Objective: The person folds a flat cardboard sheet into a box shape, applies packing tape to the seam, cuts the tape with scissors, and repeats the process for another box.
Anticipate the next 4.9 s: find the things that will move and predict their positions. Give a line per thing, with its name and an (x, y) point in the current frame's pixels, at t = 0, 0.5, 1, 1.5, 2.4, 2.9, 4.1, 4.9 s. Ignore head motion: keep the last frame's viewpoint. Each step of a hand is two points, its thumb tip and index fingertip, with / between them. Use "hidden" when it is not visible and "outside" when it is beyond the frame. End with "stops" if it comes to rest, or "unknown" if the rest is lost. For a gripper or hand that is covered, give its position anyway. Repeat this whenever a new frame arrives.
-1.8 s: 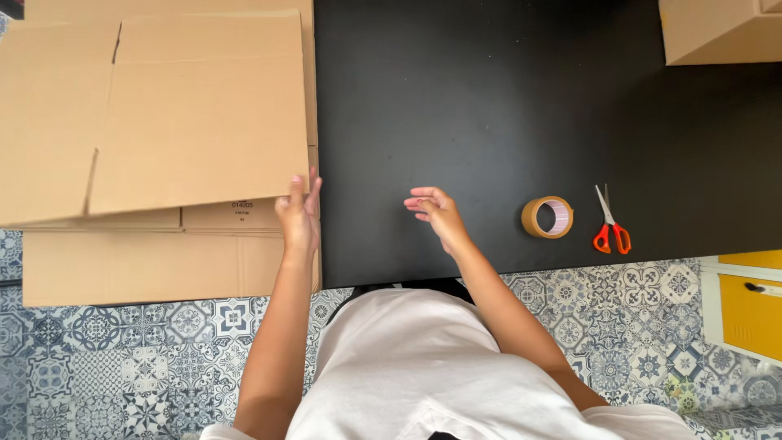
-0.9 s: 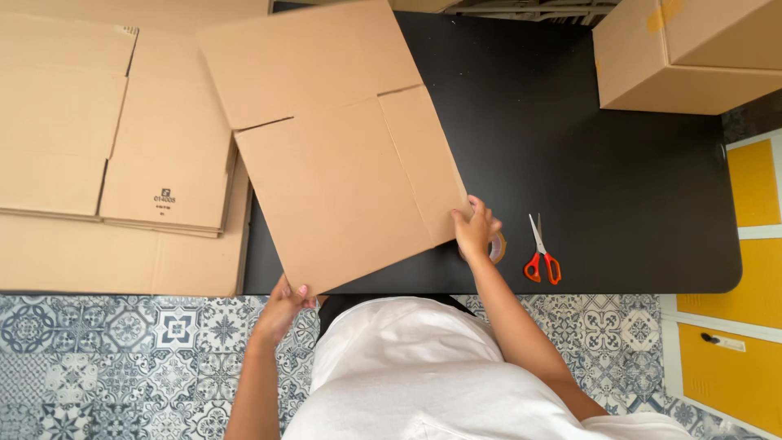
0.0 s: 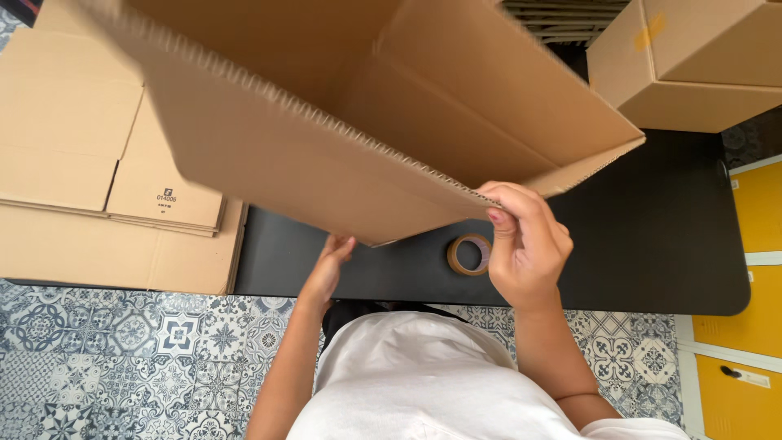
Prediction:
brown cardboard box: (367, 110) (353, 158) (362, 190) (373, 184) (359, 160) (358, 125) (356, 164) (352, 115)
left hand: (353, 238)/(347, 228) (272, 285)/(272, 292) (247, 284)/(283, 231) (283, 217)/(284, 197) (259, 212)/(231, 187) (316, 138)/(273, 110) (323, 162)/(283, 147) (344, 214)/(310, 162)
right hand: (494, 202)/(483, 197) (434, 216)/(421, 220) (466, 269)/(461, 271) (510, 194)/(511, 169) (451, 216)/(490, 154) (396, 304)/(420, 227) (406, 190)/(403, 163) (417, 189)/(430, 140)

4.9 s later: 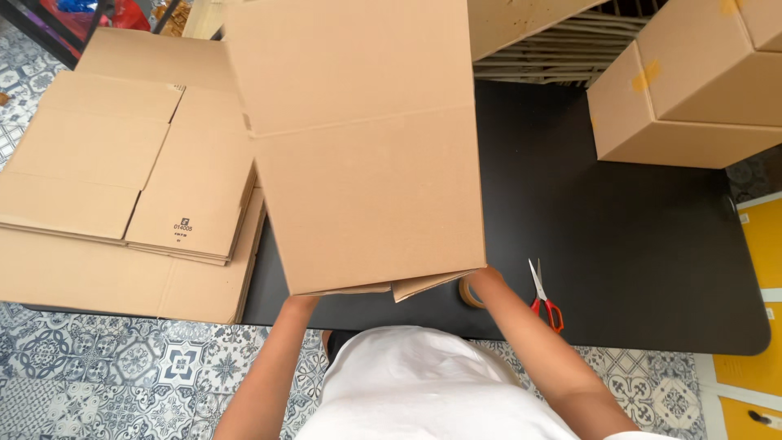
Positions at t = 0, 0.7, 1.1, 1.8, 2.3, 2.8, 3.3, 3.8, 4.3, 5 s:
brown cardboard box: (367, 153) (382, 163) (387, 144) (403, 195) (390, 221) (399, 222) (395, 219) (394, 218) (392, 220) (404, 233)
left hand: (357, 247)/(326, 197) (314, 235)/(315, 218) (301, 182)/(318, 191) (312, 201)/(321, 198) (304, 238)/(306, 215) (389, 254)/(373, 216) (409, 260)/(354, 198) (331, 251)/(320, 200) (332, 246)/(326, 202) (355, 371)/(353, 279)
right hand: (427, 223)/(441, 177) (469, 222)/(460, 224) (441, 209)/(424, 228) (464, 214)/(457, 215) (495, 213)/(489, 194) (405, 261)/(404, 223) (400, 266)/(413, 199) (465, 243)/(470, 192) (441, 128)/(408, 104) (426, 220)/(413, 202)

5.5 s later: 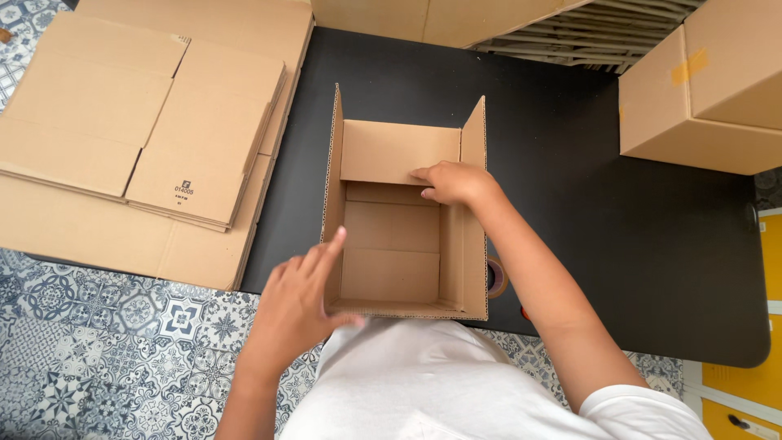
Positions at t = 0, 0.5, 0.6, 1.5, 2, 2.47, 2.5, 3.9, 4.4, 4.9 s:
brown cardboard box: (406, 214) (404, 212) (401, 212) (353, 209) (360, 216) (380, 216) (382, 216) (403, 202) stops
roll of brown packing tape: (495, 277) (495, 277) (495, 277) (495, 277) (495, 277) (495, 277) (495, 277) (490, 280) (517, 242) (401, 167)
left hand: (370, 328)/(341, 230) (363, 268)/(318, 228) (360, 268)/(336, 222) (394, 258)/(405, 235) (398, 183)/(377, 154) (382, 244)/(381, 209) (377, 257)/(374, 220) (404, 245)/(406, 206) (401, 243)/(410, 212) (387, 256)/(395, 256)
right hand: (428, 189)/(414, 173) (413, 152)/(409, 144) (414, 138)/(404, 128) (434, 229)/(440, 191) (425, 235)/(430, 182) (384, 250)/(401, 208) (384, 250)/(401, 208) (491, 274)/(511, 304) (525, 248)/(534, 264) (386, 184)/(408, 190)

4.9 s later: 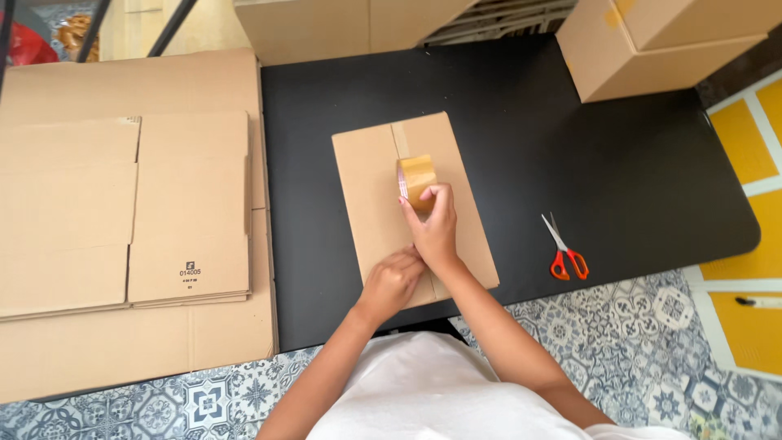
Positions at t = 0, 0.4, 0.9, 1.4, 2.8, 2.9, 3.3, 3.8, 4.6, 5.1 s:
roll of brown packing tape: (417, 181) (416, 185) (422, 174) (425, 175) (424, 165) (424, 164) (422, 165) (420, 168) (425, 151) (419, 169)
left hand: (424, 270)/(430, 267) (397, 197)/(385, 173) (419, 166)/(413, 157) (406, 132)/(402, 135) (394, 107)/(391, 111) (394, 108)/(392, 111) (394, 109)/(392, 112) (396, 124)/(392, 126) (387, 143)/(372, 116) (440, 305)/(446, 262)
right hand: (402, 201)/(426, 200) (399, 208)/(423, 204) (401, 198)/(422, 192) (399, 193)/(429, 162) (411, 163)/(430, 144) (411, 163)/(430, 144) (407, 164)/(426, 146) (406, 166)/(426, 148) (404, 166)/(426, 145) (402, 172)/(420, 154)

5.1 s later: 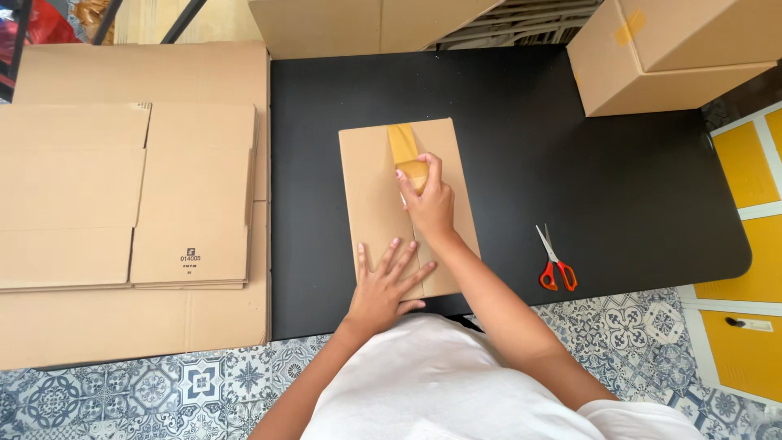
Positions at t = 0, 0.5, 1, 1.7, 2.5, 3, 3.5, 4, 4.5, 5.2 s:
brown cardboard box: (407, 210) (410, 212) (411, 197) (415, 200) (412, 205) (412, 215) (422, 188) stops
roll of brown packing tape: (413, 176) (421, 224) (446, 313) (444, 317) (438, 316) (435, 317) (435, 310) (440, 303) (437, 300) (435, 307)
left hand: (426, 306)/(435, 265) (428, 301)/(431, 268) (425, 288)/(425, 259) (420, 288)/(425, 254) (420, 285)/(415, 246) (405, 297)/(415, 241) (443, 209)/(429, 170) (436, 116)/(418, 87) (454, 233)/(455, 193) (450, 309)/(433, 303)
right hand: (398, 176)/(417, 160) (403, 224)/(428, 202) (442, 308)/(455, 287) (445, 312)/(455, 293) (440, 311)/(452, 293) (434, 312)/(443, 292) (440, 310)/(447, 290) (438, 299)/(444, 285) (429, 297)/(445, 268) (419, 272)/(408, 225)

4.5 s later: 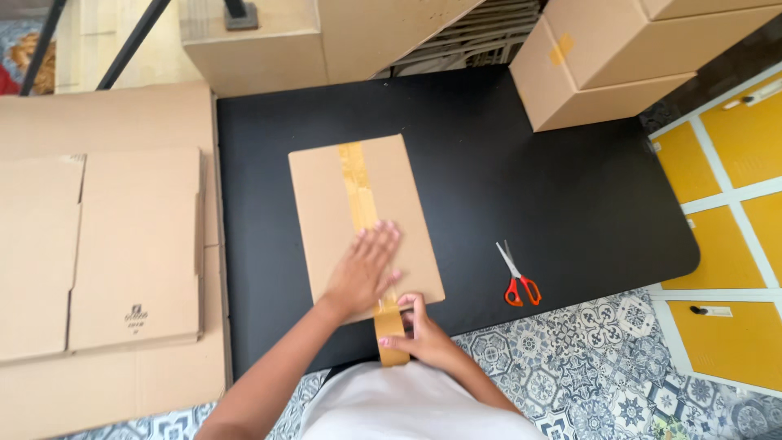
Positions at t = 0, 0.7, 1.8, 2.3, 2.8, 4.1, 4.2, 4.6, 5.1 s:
roll of brown packing tape: (392, 342) (392, 349) (383, 315) (381, 322) (379, 328) (375, 333) (376, 335) (386, 342) (435, 333)
orange-handled scissors: (517, 277) (517, 277) (514, 278) (508, 273) (443, 301) (415, 300) (417, 301) (425, 309) (492, 312)
left hand: (401, 273)/(399, 232) (405, 350)/(390, 343) (387, 301)/(388, 302) (386, 314)/(387, 311) (383, 318)/(385, 315) (377, 325)/(369, 314) (372, 324)/(362, 314) (380, 325)/(373, 314) (443, 313)/(434, 308)
right hand: (383, 340)/(399, 307) (370, 316)/(355, 269) (516, 256)/(524, 254) (504, 282)/(513, 276) (459, 308)/(445, 286) (435, 298)/(430, 271) (436, 301)/(430, 275) (444, 307)/(439, 285) (502, 334)/(497, 312)

